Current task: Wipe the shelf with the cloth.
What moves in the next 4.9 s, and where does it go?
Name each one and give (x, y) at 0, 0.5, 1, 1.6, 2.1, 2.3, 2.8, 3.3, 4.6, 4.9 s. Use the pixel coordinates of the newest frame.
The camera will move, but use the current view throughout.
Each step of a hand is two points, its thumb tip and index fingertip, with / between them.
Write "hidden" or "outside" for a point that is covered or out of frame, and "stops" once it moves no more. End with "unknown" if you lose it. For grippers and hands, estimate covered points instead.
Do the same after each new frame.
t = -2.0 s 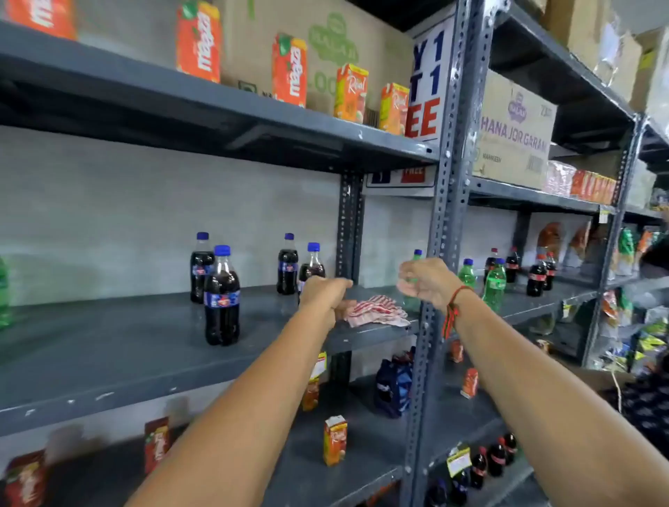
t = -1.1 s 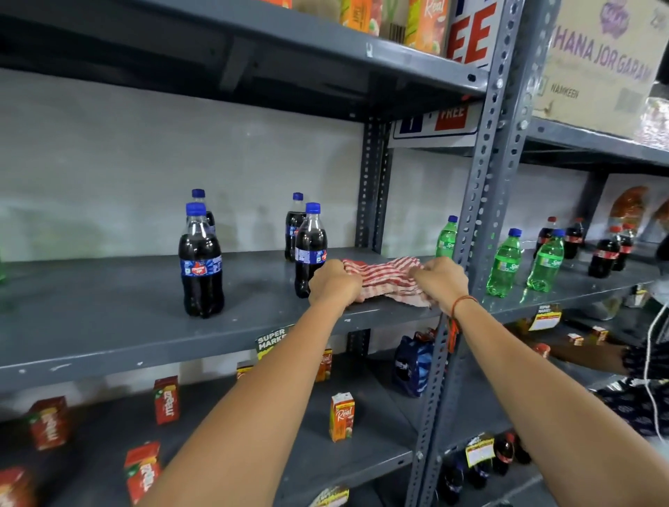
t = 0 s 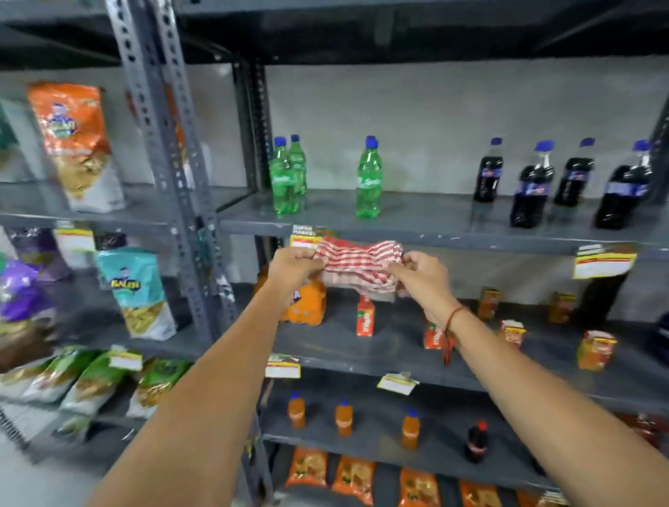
red and white checked cloth: (359, 264) (312, 330) (306, 342) (303, 339) (304, 340) (320, 343) (347, 346) (357, 352) (410, 362) (438, 374)
left hand: (326, 263)/(323, 261) (287, 331)/(285, 329) (285, 339)/(283, 338) (271, 334)/(264, 319) (270, 339)/(264, 325) (270, 338)/(265, 325) (290, 337)/(283, 325) (320, 341)/(314, 328) (358, 356)/(354, 340) (368, 358)/(365, 342)
right hand: (385, 266)/(391, 271) (326, 328)/(335, 332) (320, 342)/(334, 336) (299, 346)/(287, 327) (295, 345)/(285, 328) (312, 349)/(303, 331) (349, 347)/(335, 329) (351, 367)/(339, 342) (408, 364)/(396, 347) (433, 374)/(425, 356)

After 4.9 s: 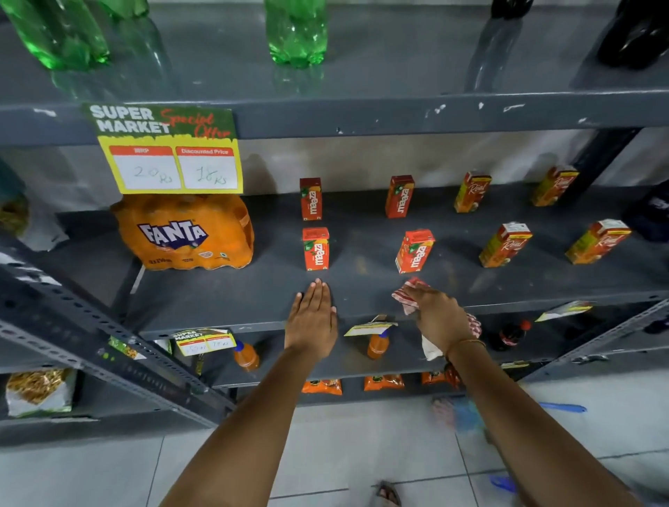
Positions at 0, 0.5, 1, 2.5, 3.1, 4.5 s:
red and white checked cloth: (426, 310) (420, 303) (460, 294) (523, 299) (521, 298) outside
left hand: (332, 306)/(323, 281) (362, 294)/(347, 272) (376, 295)/(360, 272) (435, 303)/(416, 282) (450, 303)/(432, 286) (491, 297)/(470, 282)
right hand: (419, 311)/(406, 285) (415, 313)/(389, 285) (457, 296)/(433, 273) (515, 312)/(496, 280) (519, 305)/(488, 282) (668, 300)/(646, 293)

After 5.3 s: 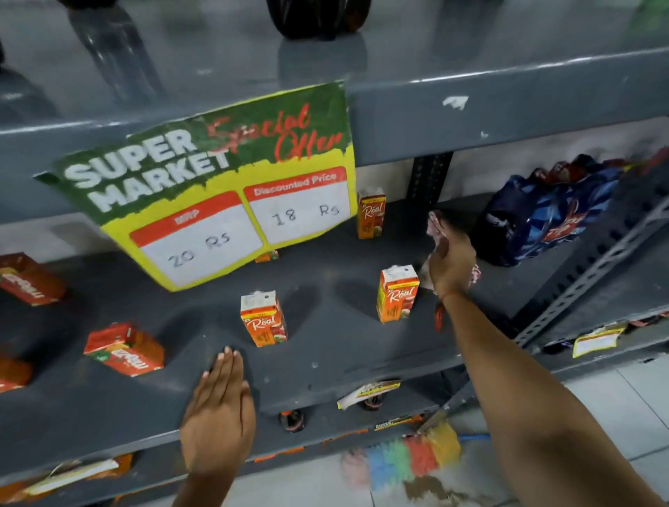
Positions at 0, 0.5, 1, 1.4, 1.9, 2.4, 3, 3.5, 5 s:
red and white checked cloth: (439, 251) (421, 236) (440, 272) (453, 328) (441, 452) (314, 266) (322, 255) (333, 316) (224, 287)
left hand: (239, 387)/(232, 363) (243, 377)/(238, 351) (243, 384)/(235, 357) (242, 388)/(234, 360) (234, 390)/(231, 365) (228, 386)/(222, 357) (227, 385)/(221, 356) (227, 388)/(220, 358) (35, 436)/(43, 399)
right hand: (447, 237)/(439, 220) (392, 224)/(385, 209) (422, 269)/(406, 247) (441, 324)/(419, 296) (420, 424)/(377, 407) (317, 261)/(310, 238) (309, 251)/(298, 229) (325, 324)/(308, 292) (209, 298)/(205, 262)

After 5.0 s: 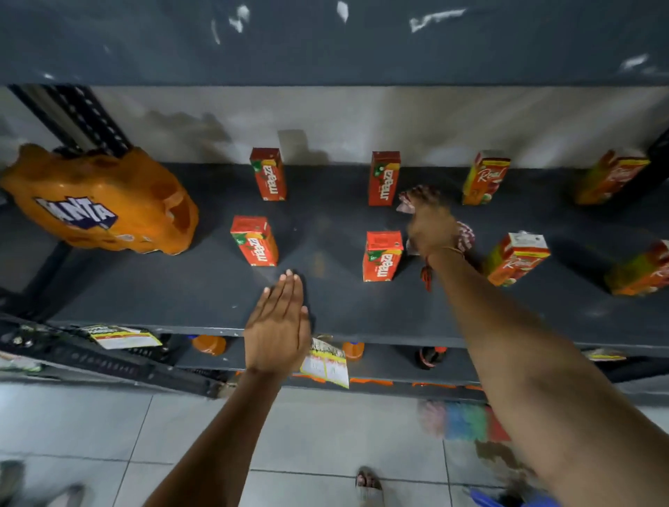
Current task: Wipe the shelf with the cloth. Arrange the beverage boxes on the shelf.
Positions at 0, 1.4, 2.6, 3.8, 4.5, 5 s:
red and white checked cloth: (429, 222) (400, 402) (326, 215) (302, 413) (203, 298) (211, 304)
left hand: (299, 308)/(294, 281) (266, 319)/(261, 284) (222, 302)/(220, 274) (223, 304)/(212, 272) (165, 321)/(168, 287) (162, 273)/(160, 259)
right hand: (413, 229)/(413, 193) (371, 366)/(354, 348) (313, 204)/(305, 184) (286, 374)/(255, 360) (212, 302)/(164, 290) (266, 299)/(265, 280)

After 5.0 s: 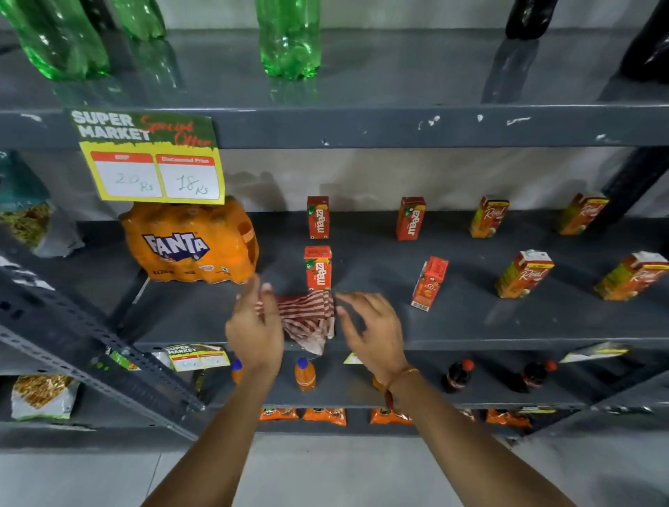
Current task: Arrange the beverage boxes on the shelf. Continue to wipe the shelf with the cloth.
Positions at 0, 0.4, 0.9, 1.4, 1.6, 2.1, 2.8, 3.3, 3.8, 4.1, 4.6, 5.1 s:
red and white checked cloth: (303, 317) (303, 317) (303, 317) (303, 317) (303, 317) (303, 317) (282, 310) (328, 317) (471, 369) (426, 347) (260, 306) (261, 316)
left hand: (265, 287)/(257, 278) (419, 311)/(400, 288) (432, 293)/(419, 289) (422, 290)/(412, 274) (425, 290)/(413, 275) (406, 286)/(397, 267) (232, 316)/(229, 307) (236, 320)/(230, 307) (233, 320)/(231, 308) (235, 319)/(231, 306) (236, 322)/(232, 308) (228, 315)/(234, 310)
right hand: (344, 307)/(341, 293) (455, 286)/(454, 276) (437, 294)/(435, 291) (426, 293)/(429, 293) (428, 295)/(431, 295) (433, 284)/(449, 277) (293, 329)/(269, 309) (347, 329)/(324, 311) (445, 359)/(457, 355) (433, 346)/(417, 333) (297, 321)/(262, 297) (270, 326)/(262, 298)

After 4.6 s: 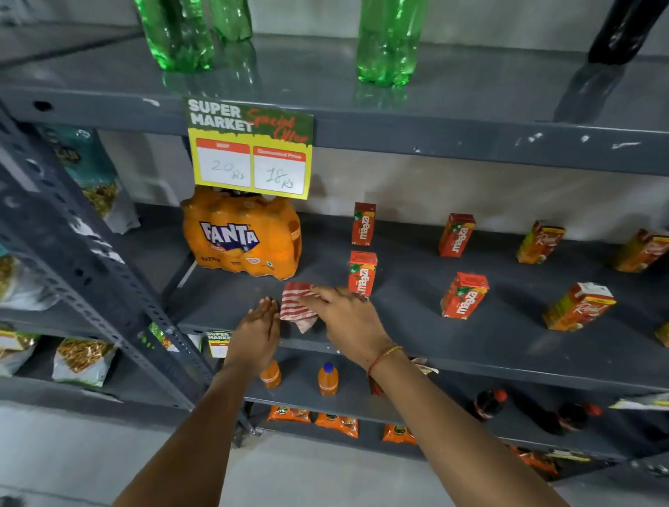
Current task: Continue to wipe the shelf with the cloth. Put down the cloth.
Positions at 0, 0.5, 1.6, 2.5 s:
red and white checked cloth: (302, 304) (301, 314) (336, 356) outside
left hand: (276, 317)/(271, 302) (269, 309)/(273, 305) (297, 351)/(290, 381) outside
right hand: (336, 323)/(305, 296) (310, 325)/(304, 297) (372, 360)/(387, 383) unknown

